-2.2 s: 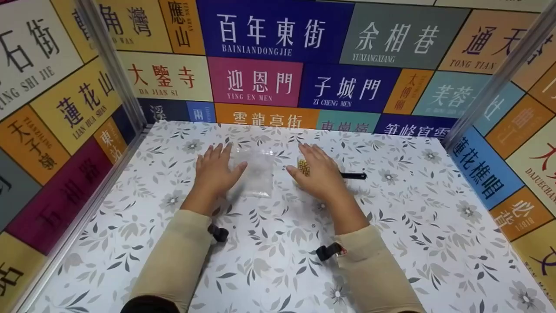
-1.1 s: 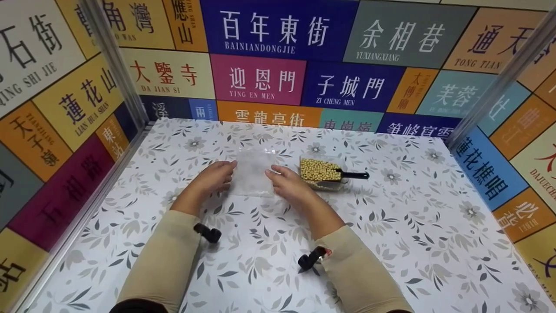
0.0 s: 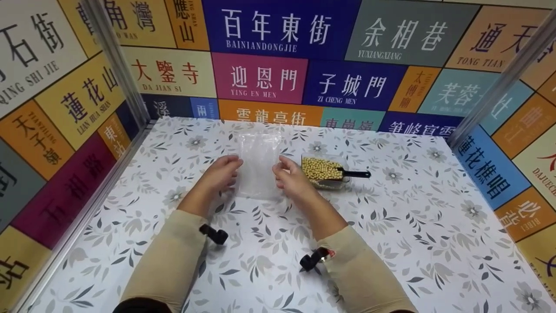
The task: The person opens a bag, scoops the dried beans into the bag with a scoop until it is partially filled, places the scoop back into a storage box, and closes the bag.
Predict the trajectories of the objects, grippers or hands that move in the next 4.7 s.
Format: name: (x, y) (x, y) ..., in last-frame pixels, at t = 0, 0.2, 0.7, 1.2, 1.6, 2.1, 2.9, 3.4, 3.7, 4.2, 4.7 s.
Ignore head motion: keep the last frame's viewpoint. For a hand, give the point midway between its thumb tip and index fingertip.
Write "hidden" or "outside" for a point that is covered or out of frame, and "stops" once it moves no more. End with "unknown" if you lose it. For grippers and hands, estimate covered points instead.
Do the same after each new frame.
clear plastic zip bag: (259, 165) (264, 162) (276, 160) (293, 162) (300, 164) (300, 170) (302, 182) stops
left hand: (247, 155) (251, 153) (261, 155) (278, 152) (283, 152) (290, 149) (315, 146) (316, 149) (316, 149) (316, 154) (315, 155)
right hand: (283, 158) (287, 155) (304, 155) (321, 152) (328, 153) (330, 148) (322, 145) (319, 149) (316, 151) stops

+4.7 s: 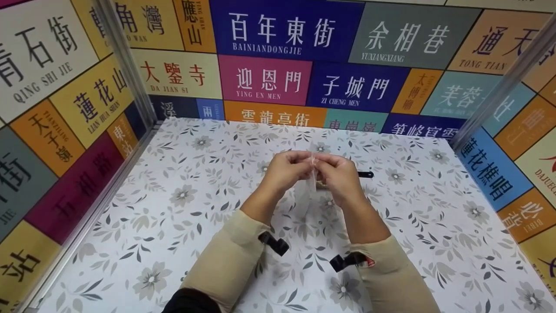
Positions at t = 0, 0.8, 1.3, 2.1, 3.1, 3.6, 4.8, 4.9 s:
clear plastic zip bag: (305, 184) (306, 177) (306, 174) (307, 173) (309, 172) (301, 167) (292, 162) (292, 162)
black plastic scoop: (363, 175) (363, 175) (363, 175) (363, 175) (363, 175) (363, 175) (337, 176) (337, 176)
left hand: (319, 155) (310, 153) (298, 148) (304, 143) (310, 158) (299, 149) (292, 143) (292, 143)
right hand: (319, 154) (325, 153) (334, 150) (334, 149) (336, 147) (340, 144) (354, 168) (354, 169)

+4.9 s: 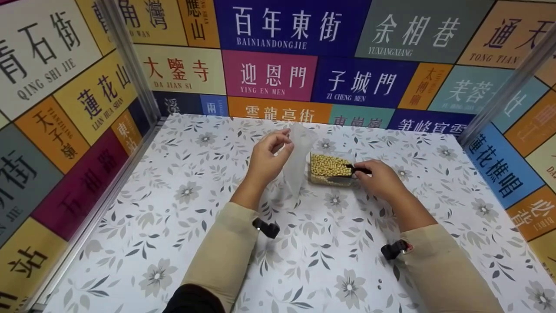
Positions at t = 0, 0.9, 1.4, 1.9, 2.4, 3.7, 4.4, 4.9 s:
black plastic scoop: (343, 173) (343, 172) (344, 167) (347, 159) (346, 145) (320, 127) (348, 134) (351, 152)
right hand: (360, 166) (362, 165) (362, 163) (366, 157) (367, 143) (340, 118) (369, 127) (371, 146)

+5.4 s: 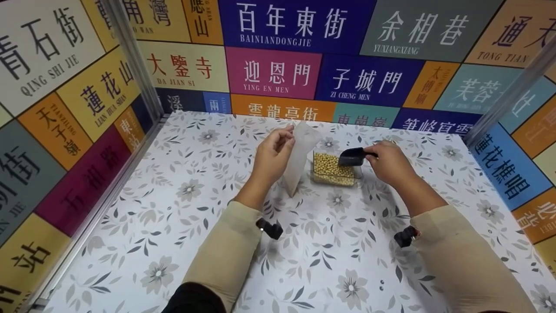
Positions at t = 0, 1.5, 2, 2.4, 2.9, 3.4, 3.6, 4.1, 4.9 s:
black plastic scoop: (353, 157) (346, 162) (342, 162) (338, 163) (336, 163) (336, 163) (337, 162) (344, 157) (349, 135)
right hand: (370, 150) (359, 155) (355, 156) (351, 158) (351, 157) (353, 156) (355, 156) (364, 155) (370, 134)

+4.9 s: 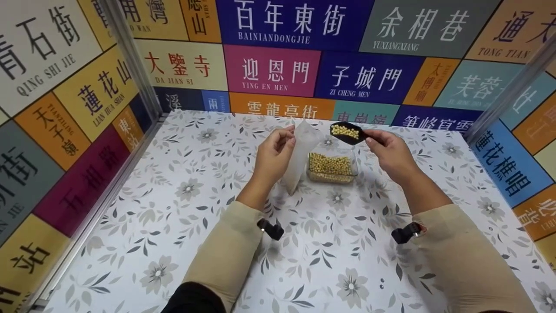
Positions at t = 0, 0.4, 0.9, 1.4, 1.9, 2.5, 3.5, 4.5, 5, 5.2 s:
black plastic scoop: (348, 133) (333, 124) (323, 123) (330, 122) (351, 131) (348, 154) (343, 166) (336, 166) stops
right hand: (369, 131) (355, 118) (343, 114) (352, 114) (373, 125) (368, 147) (357, 160) (349, 160) stops

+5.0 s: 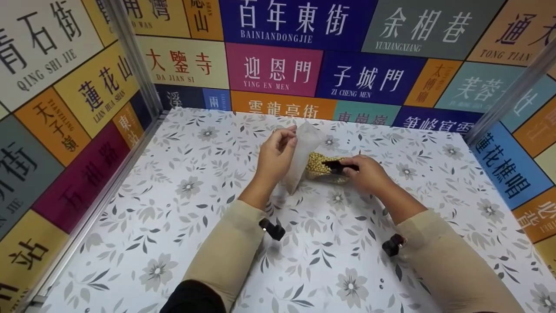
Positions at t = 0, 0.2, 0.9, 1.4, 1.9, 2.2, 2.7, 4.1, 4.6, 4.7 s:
black plastic scoop: (334, 166) (334, 166) (331, 163) (340, 156) (345, 146) (349, 134) (329, 126) (348, 129) (342, 147) (342, 151)
right hand: (348, 162) (348, 162) (352, 159) (360, 155) (366, 144) (370, 134) (353, 122) (371, 125) (363, 142) (362, 144)

